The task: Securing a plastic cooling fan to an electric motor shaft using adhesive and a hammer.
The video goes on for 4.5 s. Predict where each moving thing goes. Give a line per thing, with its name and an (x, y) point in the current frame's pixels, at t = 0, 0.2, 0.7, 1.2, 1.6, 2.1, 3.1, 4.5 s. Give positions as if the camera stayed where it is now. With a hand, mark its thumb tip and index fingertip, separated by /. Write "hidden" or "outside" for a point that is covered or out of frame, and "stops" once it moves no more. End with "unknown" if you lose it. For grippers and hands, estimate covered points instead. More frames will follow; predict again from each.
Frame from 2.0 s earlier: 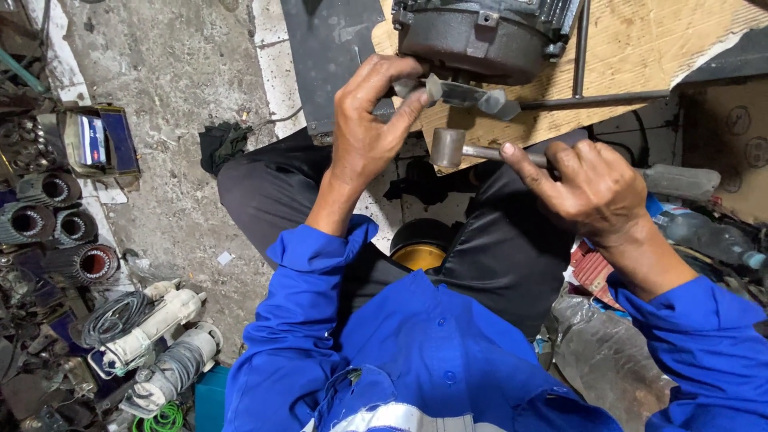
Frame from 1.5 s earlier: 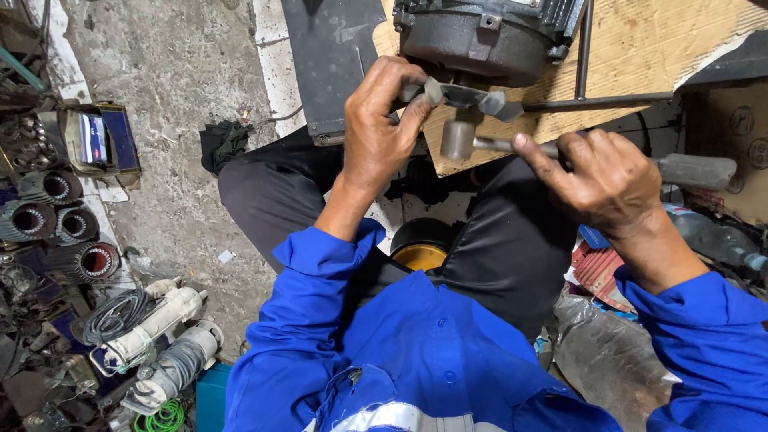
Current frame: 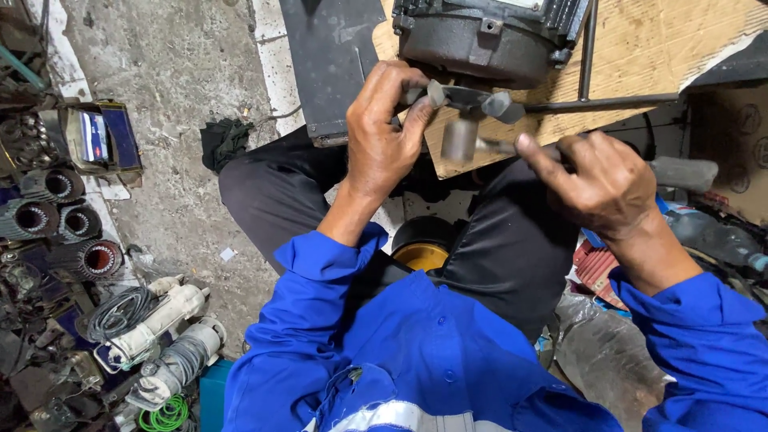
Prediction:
metal hammer with grey grip: (550, 154) (554, 150) (551, 152) (554, 162) (562, 149) (569, 140) (557, 163) (556, 155)
left hand: (435, 101)/(428, 87) (436, 102)/(427, 89) (433, 102)/(426, 87) (430, 106)/(427, 86) (446, 100)/(418, 92) (444, 98)/(415, 93) (443, 103)/(418, 92) (440, 109)/(414, 97)
right hand: (549, 143)/(520, 133) (549, 144)/(522, 132) (550, 146)/(523, 131) (558, 149)/(521, 145) (565, 134)/(527, 131) (560, 126)/(529, 123) (557, 156)/(523, 148) (547, 147)/(517, 148)

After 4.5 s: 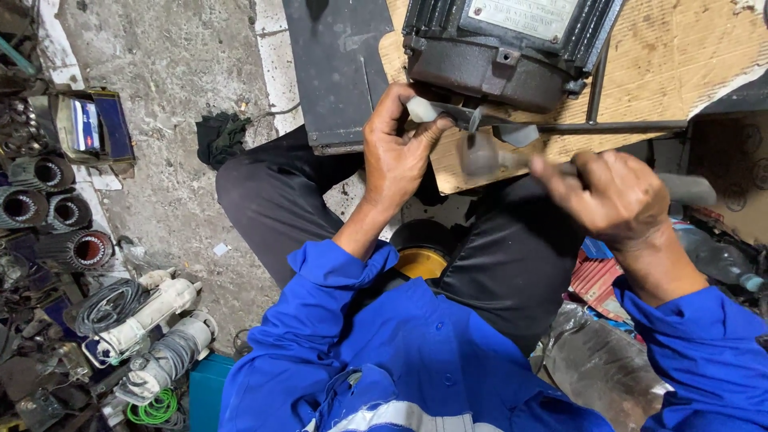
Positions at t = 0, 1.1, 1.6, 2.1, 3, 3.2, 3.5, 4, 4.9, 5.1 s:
metal hammer with grey grip: (566, 172) outside hidden hidden (703, 64) (703, 64) (703, 64) (703, 64) (708, 49) (739, 84)
T-handle socket wrench: (596, 86) (596, 86) (596, 86) (596, 86) (640, 75) (645, 111) (637, 203) (683, 380) (388, 298) (352, 315)
grey plastic cooling fan: (472, 119) (464, 124) (447, 132) (443, 157) (467, 128) (460, 131) stops
left hand: (453, 124)/(428, 110) (452, 131)/(423, 91) (464, 125)/(421, 79) (447, 140)/(410, 104) (443, 143)/(420, 98) (430, 159)/(414, 139) (564, 273)/(582, 252) (639, 401)/(686, 416) (409, 294)/(377, 278) (359, 306)/(373, 241)
right hand: (558, 163)/(528, 164) (727, 22)/outside unknown

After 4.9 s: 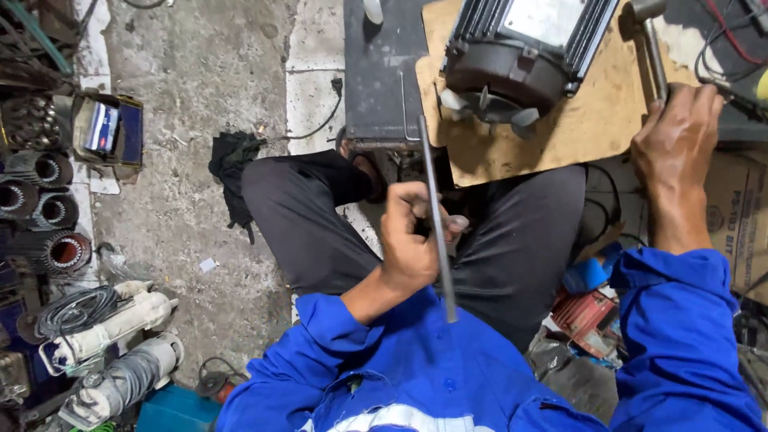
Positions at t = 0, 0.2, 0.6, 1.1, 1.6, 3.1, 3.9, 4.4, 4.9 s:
metal hammer with grey grip: (659, 82) (683, 103) (760, 226) (731, 273) (647, 309) (530, 323) (529, 317) (537, 310) (543, 325)
T-handle socket wrench: (439, 221) (413, 224) (498, 250) (532, 238) (525, 242) (530, 238) (532, 235) (529, 239) (532, 242)
left hand: (456, 219)/(432, 201) (429, 203)/(433, 167) (439, 196)/(471, 152) (484, 174)/(501, 143) (474, 173)/(492, 143) (491, 168)/(506, 138) (491, 164)/(503, 134) (492, 164)/(505, 137) (487, 169)/(501, 141)
right hand: (664, 106)/(668, 102) (684, 126)/(683, 126) outside/(756, 203) (716, 277)/(726, 250) (632, 305)/(649, 292) (536, 313)/(502, 310) (537, 312)/(500, 304) (541, 305)/(507, 297) (550, 310)/(517, 310)

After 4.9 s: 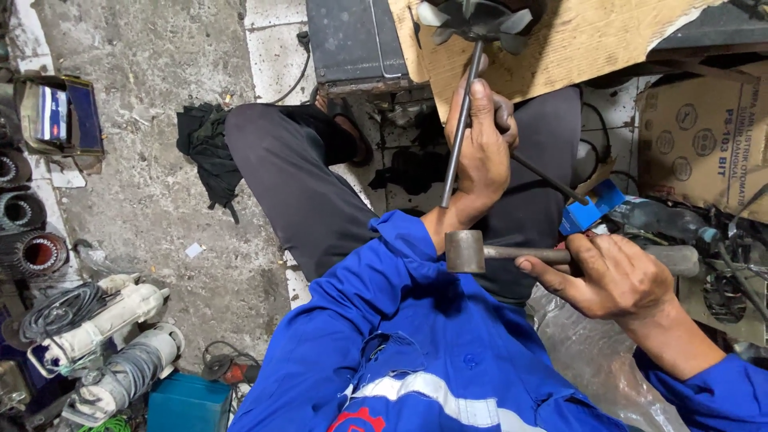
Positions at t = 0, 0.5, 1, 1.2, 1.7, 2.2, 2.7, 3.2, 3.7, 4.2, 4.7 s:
metal hammer with grey grip: (550, 256) (546, 259) (546, 258) (552, 246) (584, 238) (630, 175) (632, 117) (631, 111) stops
T-handle socket wrench: (532, 167) (531, 162) (530, 159) (526, 165) (515, 163) (615, 154) (619, 110) (616, 103) stops
grey plastic cooling fan: (474, 22) (474, 22) (474, 22) (474, 22) (474, 22) (481, 37) (468, 27) (488, 23) (486, 53) (496, 46) (496, 41)
left hand: (476, 88)/(489, 58) (478, 82)/(488, 51) (478, 80)/(487, 49) (479, 88)/(488, 59) (561, 126)/(562, 90) (451, 62)/(454, 68) (462, 71)/(452, 66) (466, 59)/(459, 58) (458, 75)/(456, 76) (462, 65)/(465, 70) (457, 64)/(448, 53)
right hand: (554, 241)/(520, 244) (550, 240)/(514, 241) (546, 243)/(515, 246) (558, 235)/(540, 238) (574, 238)/(567, 233) (586, 197)/(580, 182) (597, 138)/(581, 130) stops

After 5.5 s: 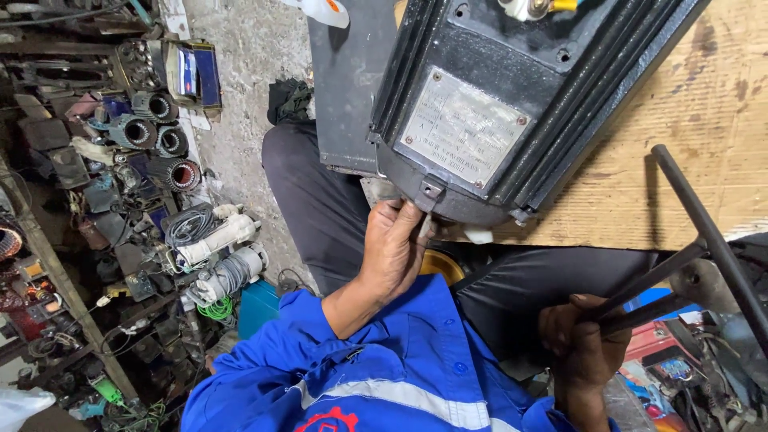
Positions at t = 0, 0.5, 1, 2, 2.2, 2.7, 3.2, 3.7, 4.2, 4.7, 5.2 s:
metal hammer with grey grip: (648, 312) (649, 314) (648, 314) (646, 315) (648, 318) (610, 419) (487, 382) (491, 373) outside outside outside
T-handle socket wrench: (630, 292) (631, 291) (630, 293) (629, 294) (629, 299) (577, 358) (407, 319) (404, 307) (421, 382) (429, 388) (436, 388)
grey plastic cooling fan: (430, 224) (433, 227) (426, 225) (432, 227) (431, 228) (417, 224) (402, 225) stops
left hand: (416, 202)/(426, 198) (416, 209)/(429, 203) (423, 214)/(439, 205) (422, 215)/(440, 201) (421, 213)/(437, 204) (416, 215)/(434, 211) (373, 266)/(427, 287) (375, 276)/(398, 306) (363, 271)/(373, 303) (366, 274)/(378, 303) (371, 270)/(382, 302)
right hand: (594, 329)/(580, 300) (592, 329)/(579, 299) (591, 328)/(579, 299) (590, 330)/(578, 300) (594, 331)/(582, 301) (555, 393)/(564, 380) (478, 389)/(470, 364) (484, 385)/(480, 357) outside/(449, 427) (385, 420)/(355, 406) (397, 400)/(367, 389)

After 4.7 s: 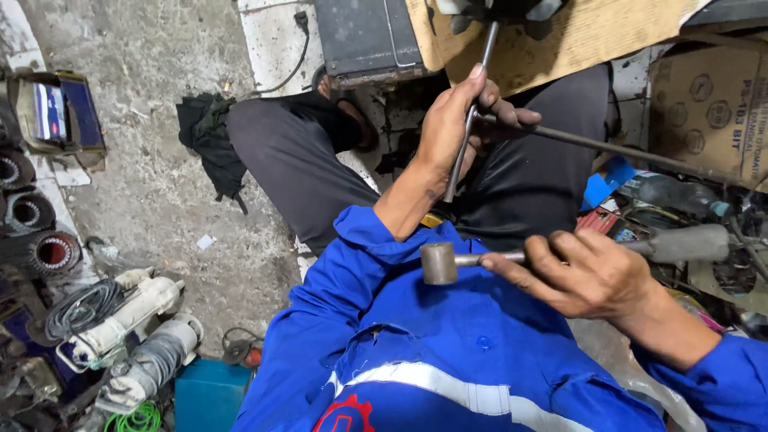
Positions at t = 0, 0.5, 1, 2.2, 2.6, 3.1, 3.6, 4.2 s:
metal hammer with grey grip: (552, 254) (557, 237) (562, 229) (578, 216) (566, 232) (591, 213) (572, 225) (579, 206)
T-handle socket wrench: (576, 140) (580, 139) (580, 135) (585, 128) (586, 122) (554, 170) (548, 190) (547, 179)
grey plastic cooling fan: (494, 8) (494, 8) (494, 8) (494, 8) (494, 8) (494, 8) outside outside
left hand: (472, 69)/(486, 103) (472, 69)/(488, 102) (474, 69)/(491, 100) (475, 63)/(494, 99) (477, 61)/(495, 93) (491, 103)/(500, 143) (488, 30)/(463, 11) (491, 27)/(474, 24)
right hand: (521, 249)/(488, 246) (518, 231)/(494, 220) (529, 220)/(500, 213) (554, 209)/(533, 202) (534, 224)/(511, 223) (559, 187)/(576, 152) (546, 202)/(548, 178) (555, 183)/(548, 161)

